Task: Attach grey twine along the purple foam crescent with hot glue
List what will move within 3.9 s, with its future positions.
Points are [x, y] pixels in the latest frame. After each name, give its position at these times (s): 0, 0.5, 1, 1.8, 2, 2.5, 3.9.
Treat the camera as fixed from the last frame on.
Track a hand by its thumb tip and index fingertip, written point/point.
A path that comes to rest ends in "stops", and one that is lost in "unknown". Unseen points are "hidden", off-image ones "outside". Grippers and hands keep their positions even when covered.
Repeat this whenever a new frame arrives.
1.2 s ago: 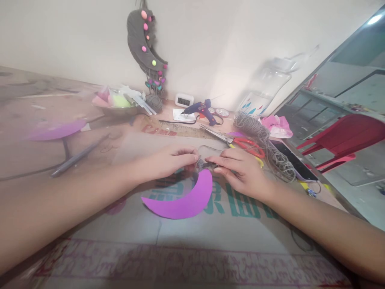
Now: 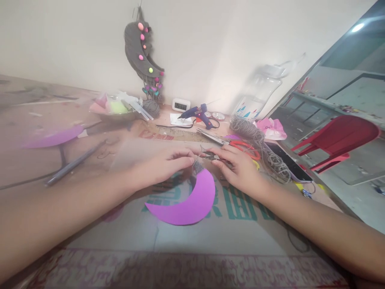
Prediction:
small black thread snips: [209, 156] [212, 155] [213, 162] [208, 168] stops
left hand: [196, 159]/[202, 164] [196, 159]/[203, 166] [196, 161]/[192, 172] stops
right hand: [215, 162]/[207, 151] [214, 159]/[208, 149] [217, 167]/[208, 159] [211, 173]/[204, 165] stops

